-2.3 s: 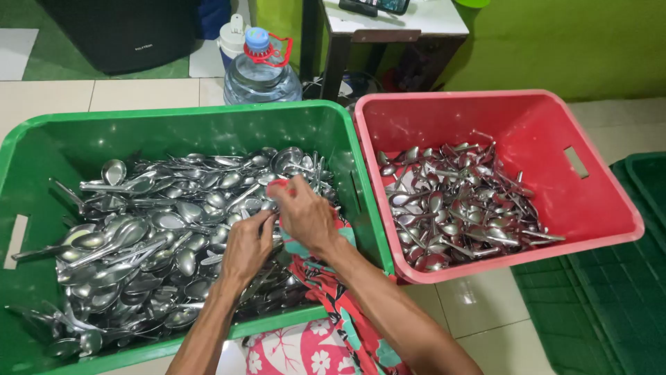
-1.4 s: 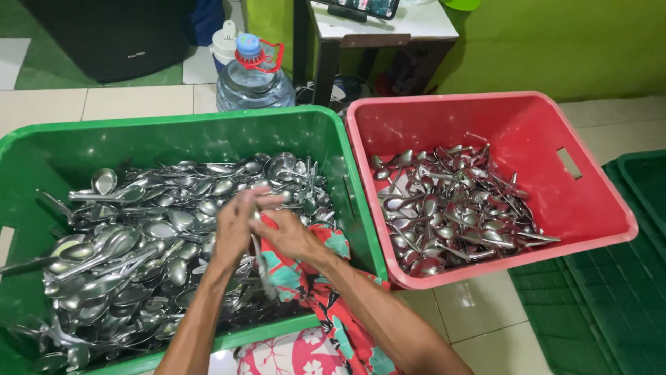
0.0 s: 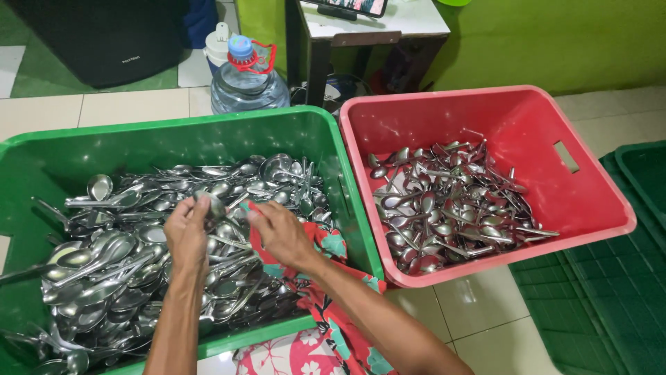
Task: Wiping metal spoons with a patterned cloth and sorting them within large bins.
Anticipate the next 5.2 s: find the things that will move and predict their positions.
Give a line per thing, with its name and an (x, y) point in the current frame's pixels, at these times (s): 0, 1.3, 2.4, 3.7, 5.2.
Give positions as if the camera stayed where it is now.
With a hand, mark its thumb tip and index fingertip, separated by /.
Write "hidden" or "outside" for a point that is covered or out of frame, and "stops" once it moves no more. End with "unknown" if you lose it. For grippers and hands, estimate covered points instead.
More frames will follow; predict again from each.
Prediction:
red and teal floral cloth: (317, 279) (309, 279) (313, 270) (318, 280) (315, 264)
metal spoon: (213, 206) (219, 197) (270, 207) (267, 212) hidden
left hand: (205, 198)/(207, 200) (237, 204)/(250, 204) (253, 228)/(269, 236) (270, 226)/(267, 245) (284, 173)/(293, 173)
right hand: (249, 216)/(248, 215) (245, 238)/(246, 238) (295, 183)/(296, 173) (262, 207)/(265, 201) (302, 188)/(291, 181)

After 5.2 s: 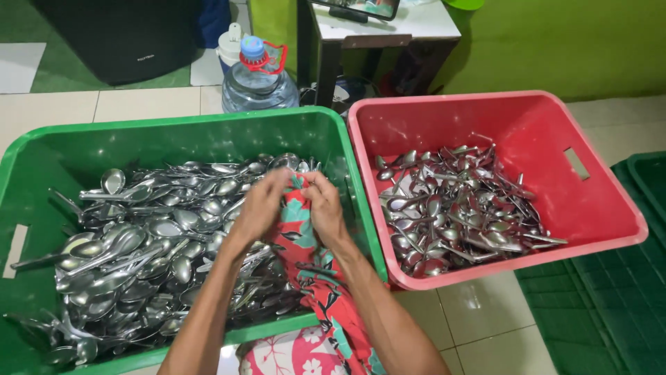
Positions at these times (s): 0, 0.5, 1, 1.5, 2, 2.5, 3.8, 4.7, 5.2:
red and teal floral cloth: (314, 266) (302, 264) (319, 257) (319, 264) (320, 263) (319, 269) (321, 286) (322, 294) (321, 296)
metal spoon: hidden hidden hidden hidden hidden hidden (236, 189) (263, 218) (251, 215)
left hand: (287, 174)/(296, 174) (258, 192)/(261, 202) (288, 209)/(294, 213) (255, 227)/(256, 224) (273, 224)/(270, 228) (187, 240)/(182, 224) (232, 217)/(245, 220) (253, 223)/(263, 242) (247, 221)/(253, 231)
right hand: (305, 190)/(294, 182) (278, 208)/(287, 207) (324, 168)/(317, 156) (316, 179)/(337, 152) (321, 182)/(326, 159) (319, 186)/(321, 162) (286, 190)/(283, 173) (274, 202)/(270, 199) (263, 209)/(251, 203)

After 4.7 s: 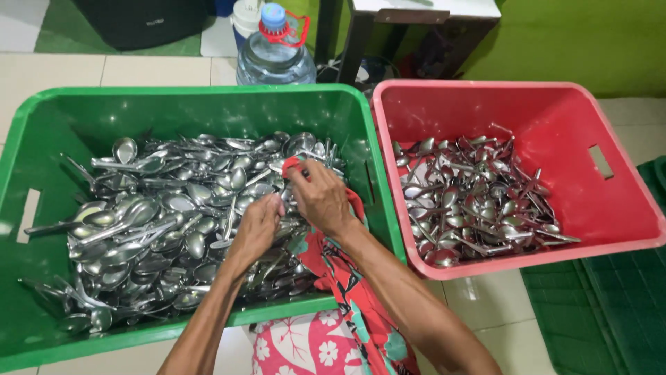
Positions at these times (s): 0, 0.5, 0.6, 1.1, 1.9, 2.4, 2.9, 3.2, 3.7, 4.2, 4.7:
red and teal floral cloth: (341, 276) (340, 277) (339, 277) (341, 277) (333, 260) (332, 264) (333, 266) (341, 279) (343, 279) (337, 262) (339, 275)
metal spoon: (285, 196) (273, 192) (278, 194) (271, 195) (287, 193) (295, 174) (198, 183) (243, 163) (261, 174) (271, 242) (278, 182)
left hand: (274, 200)/(283, 220) (269, 197)/(273, 208) (271, 198)/(276, 211) (273, 205)/(274, 212) (279, 201)/(277, 209) (294, 197)/(259, 167) (215, 184)/(226, 169) (261, 175)/(291, 179) (266, 205)/(278, 208) (286, 216)/(291, 221) (272, 220)/(264, 204)
right hand: (297, 180)/(293, 176) (286, 186)/(273, 179) (293, 183)/(282, 170) (286, 191)/(271, 183) (312, 154)/(312, 163) (309, 167)/(305, 177) (287, 185)/(287, 188) (274, 204)/(263, 194) (286, 194)/(275, 181) (328, 158)/(322, 153) (279, 202)/(265, 190)

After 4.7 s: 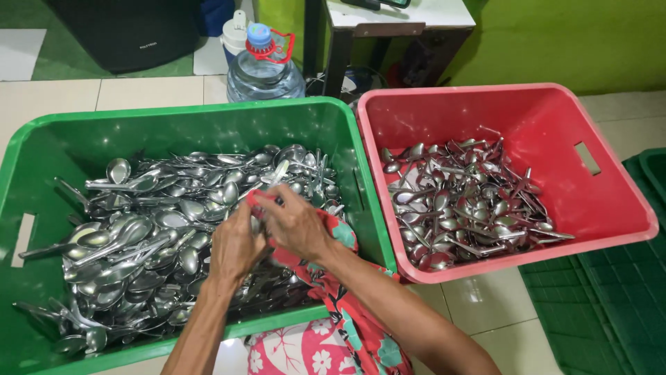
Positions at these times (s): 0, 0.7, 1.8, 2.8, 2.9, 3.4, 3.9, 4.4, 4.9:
red and teal floral cloth: (331, 283) (324, 264) (324, 265) (315, 274) (314, 276) (314, 277) (318, 277) (326, 277) (326, 278)
metal spoon: (268, 194) (237, 179) (289, 212) (240, 208) (249, 205) (239, 203) (207, 168) (273, 202) (278, 197)
left hand: (264, 231)/(256, 216) (244, 202)/(255, 217) (291, 226)/(288, 229) (238, 195)/(233, 214) (250, 187)/(242, 211) (223, 172)/(226, 208) (207, 181)/(229, 185) (269, 210)/(277, 220) (267, 211)/(278, 219)
right hand: (270, 213)/(256, 202) (297, 178)/(298, 198) (302, 181)/(314, 186) (240, 226)/(242, 183) (252, 220)/(251, 205) (250, 227)/(256, 219) (282, 194)/(271, 211) (280, 190)/(281, 181) (293, 189)/(293, 185)

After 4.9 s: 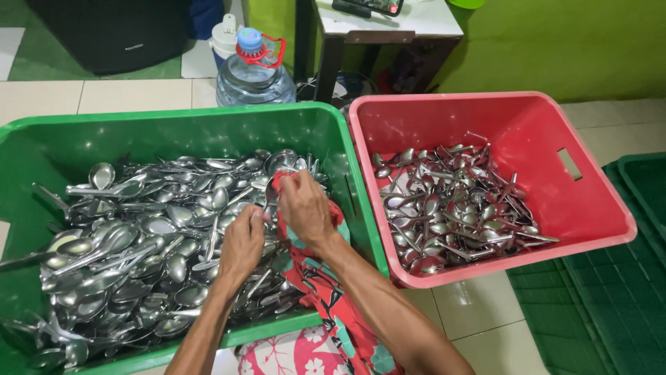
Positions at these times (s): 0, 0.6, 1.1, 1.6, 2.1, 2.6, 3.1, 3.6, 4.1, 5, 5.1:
red and teal floral cloth: (321, 281) (320, 274) (319, 271) (321, 269) (323, 288) (316, 277) (315, 277) (319, 278) (322, 276) (312, 254) (312, 255)
metal spoon: (271, 200) (276, 207) (279, 202) (285, 197) (305, 127) hidden hidden hidden hidden hidden hidden
metal spoon: hidden hidden hidden hidden hidden hidden hidden hidden (261, 180) (254, 176) (238, 173)
left hand: (260, 214)/(271, 222) (272, 222)/(274, 224) (268, 222)/(273, 228) (266, 224)/(267, 225) (310, 168)/(310, 142) (218, 191)/(219, 178) (210, 226)/(203, 232) (207, 213)/(200, 209) (250, 204)/(261, 216) (258, 202)/(257, 212) (244, 197)/(242, 205)
right hand: (286, 191)/(286, 188) (294, 178)/(287, 171) (309, 175)/(303, 161) (307, 181)/(300, 185) (266, 221)/(267, 217) (288, 195)/(301, 182) (291, 198)/(297, 186) (290, 197)/(296, 186) (291, 187)/(301, 173) (300, 186)/(294, 179) (300, 189)/(296, 194)

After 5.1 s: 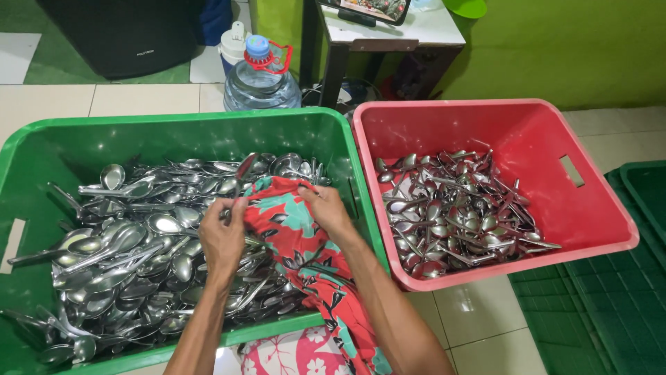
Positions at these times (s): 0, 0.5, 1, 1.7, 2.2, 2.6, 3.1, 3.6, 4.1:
red and teal floral cloth: (312, 260) (313, 256) (315, 267) (313, 264) (316, 268) (317, 272) (323, 282) stops
metal spoon: (241, 179) (238, 181) (261, 183) (269, 184) (258, 177) (243, 180) (279, 191) (273, 208) (277, 213)
left hand: (247, 202)/(245, 210) (232, 207)/(247, 210) (269, 208)/(269, 208) (265, 208)/(267, 206) (259, 212)/(263, 208) (252, 218)/(254, 209) (266, 217)/(277, 223) (266, 220)/(277, 226) (270, 223)/(283, 229)
right hand: (302, 195)/(298, 200) (328, 180)/(312, 169) (295, 201)/(290, 197) (304, 198)/(299, 200) (303, 213)/(292, 213) (278, 226)/(286, 226) (280, 213)/(279, 193) (284, 210)/(281, 195) (291, 207)/(293, 191)

